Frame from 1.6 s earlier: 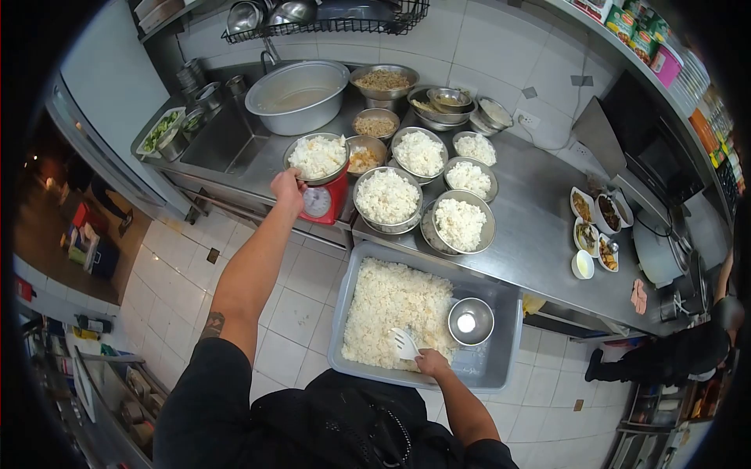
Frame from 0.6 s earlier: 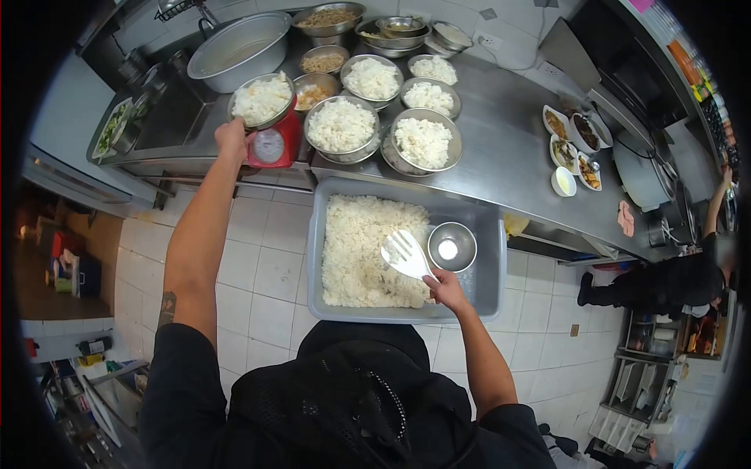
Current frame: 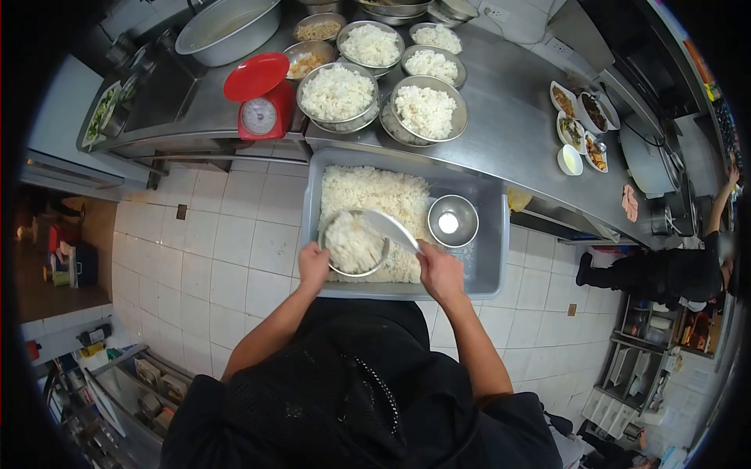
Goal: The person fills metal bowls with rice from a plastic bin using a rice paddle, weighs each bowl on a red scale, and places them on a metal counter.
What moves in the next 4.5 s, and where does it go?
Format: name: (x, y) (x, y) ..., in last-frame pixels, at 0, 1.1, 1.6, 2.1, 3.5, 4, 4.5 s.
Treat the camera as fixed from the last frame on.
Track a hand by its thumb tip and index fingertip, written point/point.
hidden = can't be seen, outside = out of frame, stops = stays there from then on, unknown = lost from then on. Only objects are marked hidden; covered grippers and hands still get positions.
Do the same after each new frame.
white slotted rice paddle: (397, 233) (383, 245) (387, 251) (403, 250) (380, 233) (402, 252) (405, 252)
metal bowl of white rice: (354, 243) (364, 246) (368, 235) (374, 230) (382, 222) (376, 220) (355, 207)
left hand: (325, 251)/(322, 255) (338, 258)/(337, 260) (342, 248)/(341, 250) (344, 242)/(345, 243) (352, 232)/(351, 230) (348, 233)/(352, 232) (329, 223)/(332, 221)
right hand: (421, 256)/(420, 244) (403, 284)/(397, 257) (414, 290)/(412, 262) (434, 289)/(424, 261) (410, 275)/(400, 250) (439, 287)/(424, 265) (460, 296)/(440, 264)

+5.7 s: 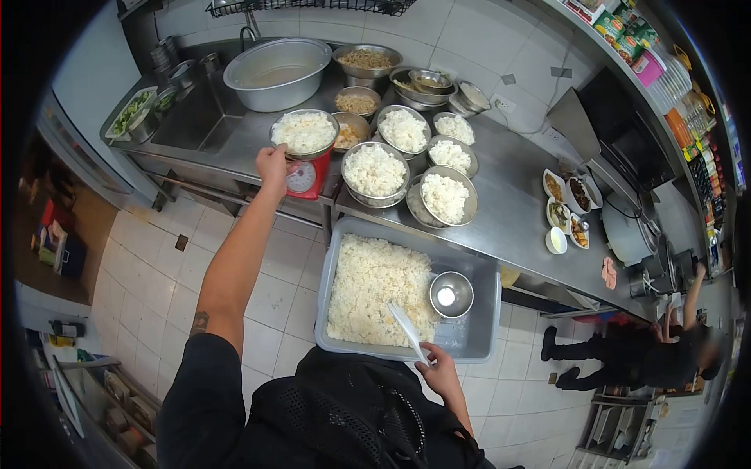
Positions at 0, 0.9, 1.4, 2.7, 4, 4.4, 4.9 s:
white slotted rice paddle: (408, 331) (466, 306) (522, 208) (516, 203) (460, 346) (445, 330) (397, 329)
metal bowl of white rice: (305, 134) (305, 133) (424, 115) (460, 117) stops
round metal bowl: (451, 294) (451, 294) (451, 294) (451, 294) (455, 298) (471, 273) (322, 306)
left hand: (285, 144)/(280, 149) (290, 143)/(286, 146) (411, 121)/(410, 119) (461, 110)/(461, 109) (445, 287)/(443, 280) (454, 272)/(451, 271) (307, 325)/(303, 333)
right hand: (418, 365)/(422, 346) (448, 339)/(458, 325) (511, 235)/(528, 225) (506, 234)/(520, 223) (461, 370)/(463, 363) (452, 346)/(452, 342) (401, 336)/(399, 331)

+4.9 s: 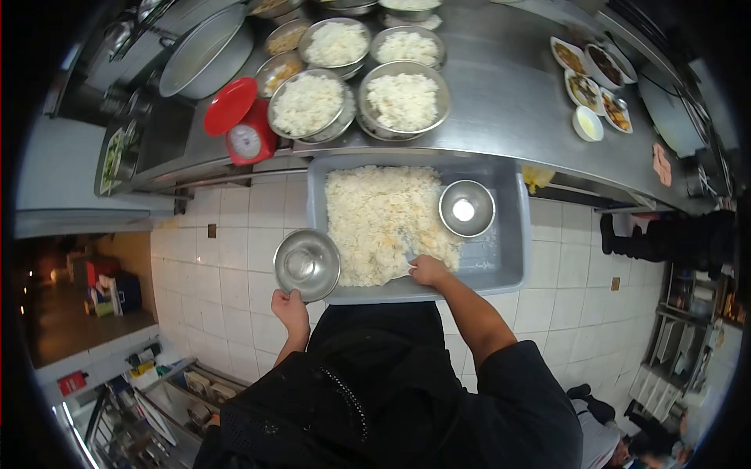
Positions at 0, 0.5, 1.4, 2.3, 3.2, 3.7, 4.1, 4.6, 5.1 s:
white slotted rice paddle: (407, 264) (407, 262) (426, 250) (405, 261) (377, 270) (370, 247) (377, 259) (359, 258) (373, 240)
round metal bowl: (307, 265) (346, 230) (362, 245) (311, 257) (377, 244) (374, 237) (387, 246) (386, 244) (373, 234)
left hand: (295, 290)/(291, 300) (326, 248)/(322, 252) (338, 258)/(342, 250) (292, 276)/(288, 282) (348, 253)/(347, 253) (348, 252)/(343, 254) (353, 252)/(346, 254) (352, 253)/(345, 259) (343, 247)/(339, 251)
right hand: (412, 271)/(412, 264) (413, 267)/(414, 259) (465, 270)/(461, 262) (416, 267)/(417, 269) (409, 293)/(402, 274) (404, 282)/(389, 263) (409, 284)/(396, 269) (398, 278)/(399, 277) (412, 271)/(405, 252)

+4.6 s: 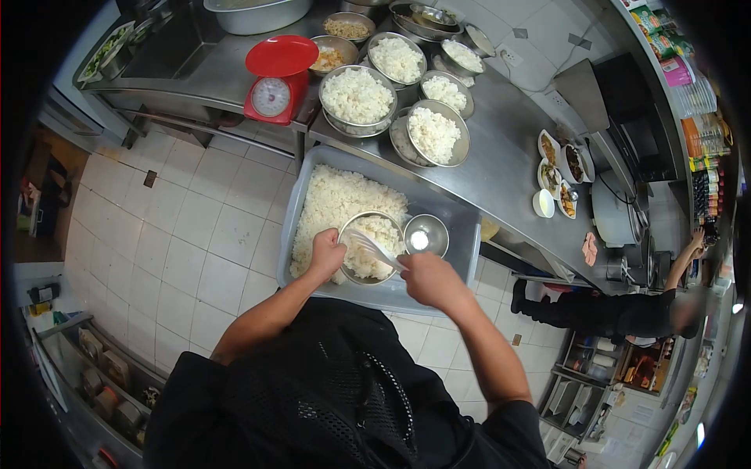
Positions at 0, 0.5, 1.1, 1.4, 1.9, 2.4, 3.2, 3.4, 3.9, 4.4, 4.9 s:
white slotted rice paddle: (375, 250) (395, 238) (395, 245) (378, 247) (369, 257) (400, 279) (342, 260) (368, 250) (386, 243) (396, 248) (382, 239)
round metal bowl: (371, 247) (361, 234) (355, 229) (359, 237) (354, 239) (318, 247) (285, 244) (286, 233) (358, 233) (356, 226) (369, 230)
left hand: (340, 246)/(334, 249) (335, 238)/(332, 240) (327, 236)/(325, 237) (330, 240)/(327, 240) (326, 243)/(323, 242) (294, 256)/(291, 256) (261, 257)/(253, 259) (261, 250)/(256, 253) (333, 243)/(329, 243) (329, 237)/(325, 238) (340, 238)/(337, 238)
right hand: (409, 275)/(408, 275) (425, 272)/(420, 255) (431, 275)/(422, 260) (404, 275)/(400, 264) (396, 287)/(395, 282) (418, 290)/(417, 285) (353, 272)/(348, 274) (382, 266)/(378, 263) (401, 296)/(400, 267) (421, 294)/(417, 268) (398, 282)/(397, 258)

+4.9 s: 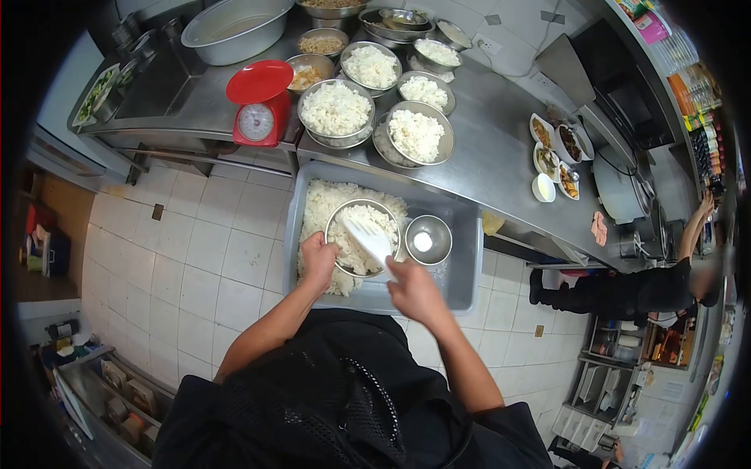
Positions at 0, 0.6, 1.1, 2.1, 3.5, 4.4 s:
white slotted rice paddle: (372, 244) (396, 258) hidden hidden (345, 276) (328, 257)
round metal bowl: (363, 237) (302, 260) (297, 263) (279, 250) stops
left hand: (336, 248)/(332, 249) (282, 275)/(273, 275) (277, 281)/(270, 280) (261, 269)/(253, 268) stops
right hand: (392, 284)/(389, 261) (399, 282)/(399, 279) (359, 297)/(361, 294) (329, 290)/(330, 285) (364, 282)/(364, 278) (344, 268)/(345, 266)

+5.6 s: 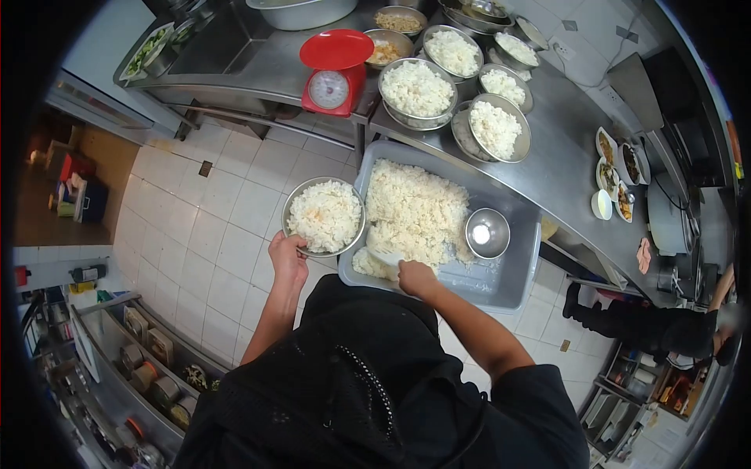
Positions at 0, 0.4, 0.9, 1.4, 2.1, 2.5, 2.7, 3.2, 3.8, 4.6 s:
white slotted rice paddle: (388, 259) (375, 239) (379, 254) (376, 251) (385, 255) (399, 253) (406, 252) (388, 254) (392, 232) (383, 230)
right hand: (399, 273)/(404, 272) (381, 258)/(383, 258) (386, 272)/(388, 270) (387, 269)/(389, 266) (403, 273)/(404, 269) (408, 275)/(410, 272) (429, 265)/(429, 263) (403, 267)/(404, 266) (397, 248)/(402, 246) (390, 252)/(393, 248)

